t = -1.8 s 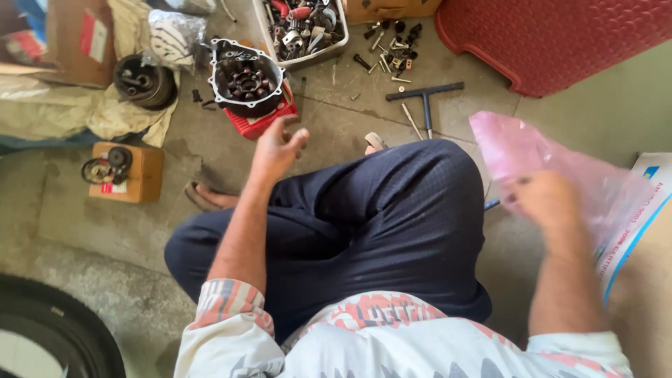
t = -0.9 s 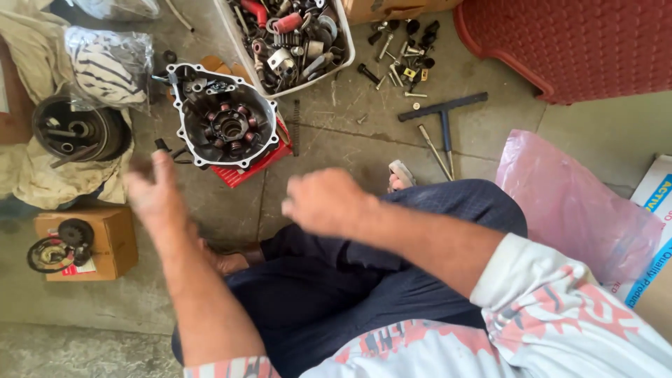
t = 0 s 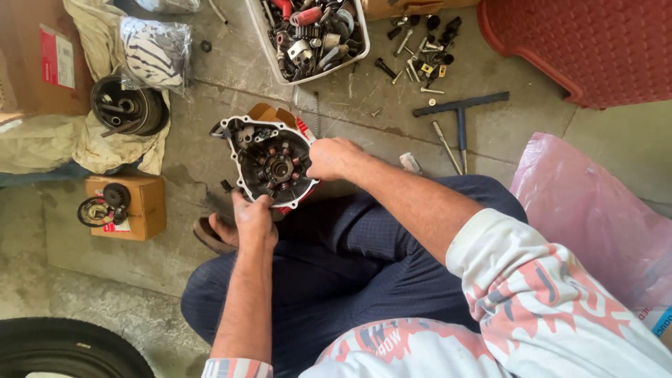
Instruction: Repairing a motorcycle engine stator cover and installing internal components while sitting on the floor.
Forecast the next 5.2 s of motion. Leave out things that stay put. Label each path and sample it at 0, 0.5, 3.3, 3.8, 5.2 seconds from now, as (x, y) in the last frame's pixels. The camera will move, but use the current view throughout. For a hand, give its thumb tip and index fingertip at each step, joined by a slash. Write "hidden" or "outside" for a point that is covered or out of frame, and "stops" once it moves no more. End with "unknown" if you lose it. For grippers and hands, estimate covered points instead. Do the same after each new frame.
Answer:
small metal retaining clip: hidden hidden hidden (283, 127) (270, 133)
left hand: (269, 198)/(250, 176) (280, 197)/(257, 176) (244, 124)/(245, 115) (270, 132)/(221, 107) (271, 130)/(213, 110)
right hand: (313, 173)/(322, 166) (316, 171)/(327, 162) (462, 19)/(470, 22) (289, 131)/(283, 120) (277, 136)/(275, 129)

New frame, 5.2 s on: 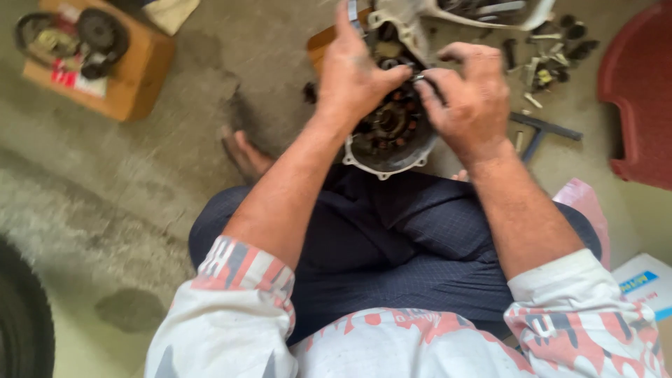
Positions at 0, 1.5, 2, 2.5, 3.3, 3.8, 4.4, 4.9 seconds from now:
left hand: (406, 69)/outside (393, 70)/outside (393, 73)/outside (394, 72)/outside stops

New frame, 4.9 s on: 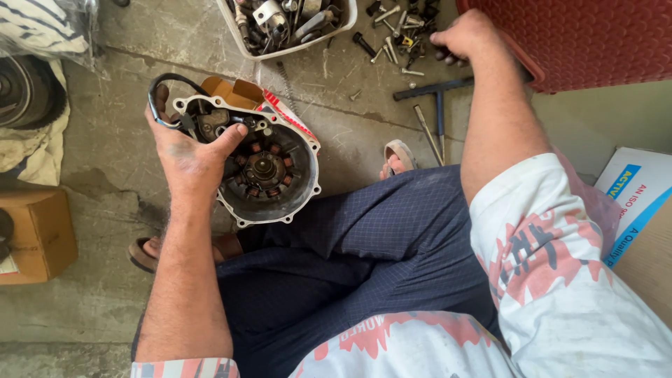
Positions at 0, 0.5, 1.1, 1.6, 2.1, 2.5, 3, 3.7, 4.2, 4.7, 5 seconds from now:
small metal retaining clip: hidden hidden hidden hidden hidden hidden hidden hidden (354, 58) (247, 131) (246, 131)
left hand: (243, 126)/(169, 86) (244, 126)/(171, 84) (244, 127)/(171, 85) (244, 128)/(171, 87) (242, 127)/(168, 85) (243, 127)/(169, 85) (239, 126)/(166, 84) (238, 130)/(167, 89) (238, 132)/(166, 99) (239, 127)/(148, 92) (239, 125)/(150, 94)
right hand: (434, 35)/(442, 46) (426, 20)/(433, 16) (397, 64)/(383, 38) (391, 67)/(389, 38) (390, 71)/(387, 39) (390, 71)/(392, 42) (444, 10)/outside unknown

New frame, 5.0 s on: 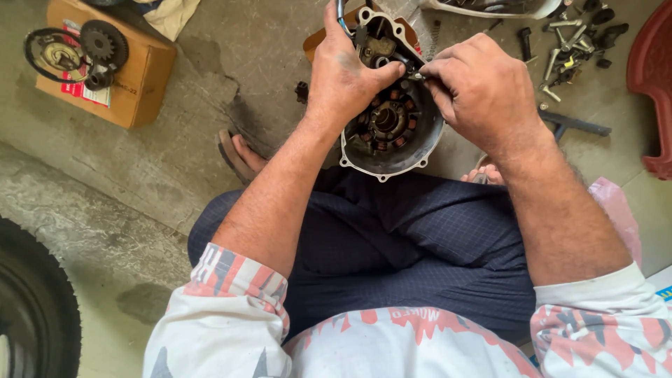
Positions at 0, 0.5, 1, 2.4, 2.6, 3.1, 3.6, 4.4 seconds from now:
engine stator cover: (384, 109) (388, 113) (389, 113) (386, 111) (386, 110) (384, 108) (384, 111) (398, 114)
left hand: (400, 67)/outside (401, 66)/(343, 3) (403, 66)/(355, 17) (394, 68)/outside (394, 68)/outside (390, 66)/outside (387, 70)/outside (404, 73)/(358, 1)
right hand: (432, 83)/(432, 73) (420, 76)/(446, 81) (427, 90)/(427, 74) (428, 85)/(424, 74) (430, 81)/(426, 72) (657, 29)/(644, 16) (598, 76)/(598, 74) (504, 81)/(500, 61)

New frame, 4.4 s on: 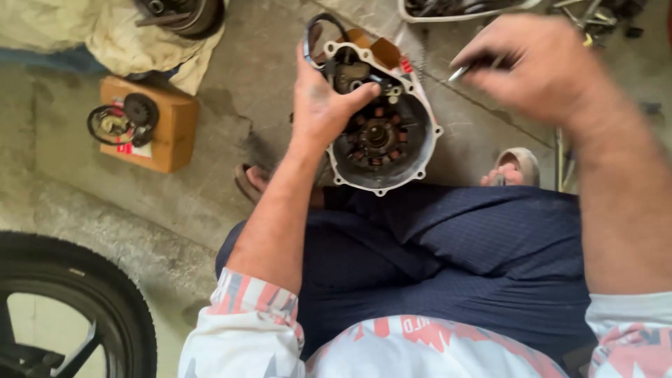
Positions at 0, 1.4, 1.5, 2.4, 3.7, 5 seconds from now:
small silver bolt: (459, 73) hidden hidden hidden outside hidden
left hand: (374, 88)/(319, 33) (373, 86)/(316, 25) (373, 86)/(318, 24) (370, 84)/(314, 27) (374, 82)/(320, 24) (370, 76)/(321, 18)
right hand: (466, 80)/(460, 60) (381, 86)/(405, 90) (383, 87)/(406, 89) (394, 100)/(398, 94) outside outside

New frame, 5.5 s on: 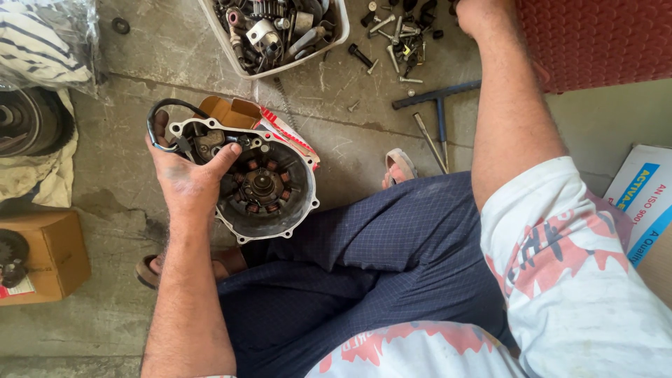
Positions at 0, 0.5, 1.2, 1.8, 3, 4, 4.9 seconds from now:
engine stator cover: (258, 182) (256, 184) (253, 181) (255, 180) (243, 177) (242, 181) (232, 181)
T-handle socket wrench: (440, 103) (440, 103) (440, 103) (440, 103) (440, 103) (440, 103) (417, 149)
left hand: (238, 148)/(168, 113) (239, 148)/(171, 119) (233, 148)/(173, 122) (233, 148)/(168, 118) (221, 143)/(161, 108) (218, 144)/(161, 110) (209, 147)/(171, 117)

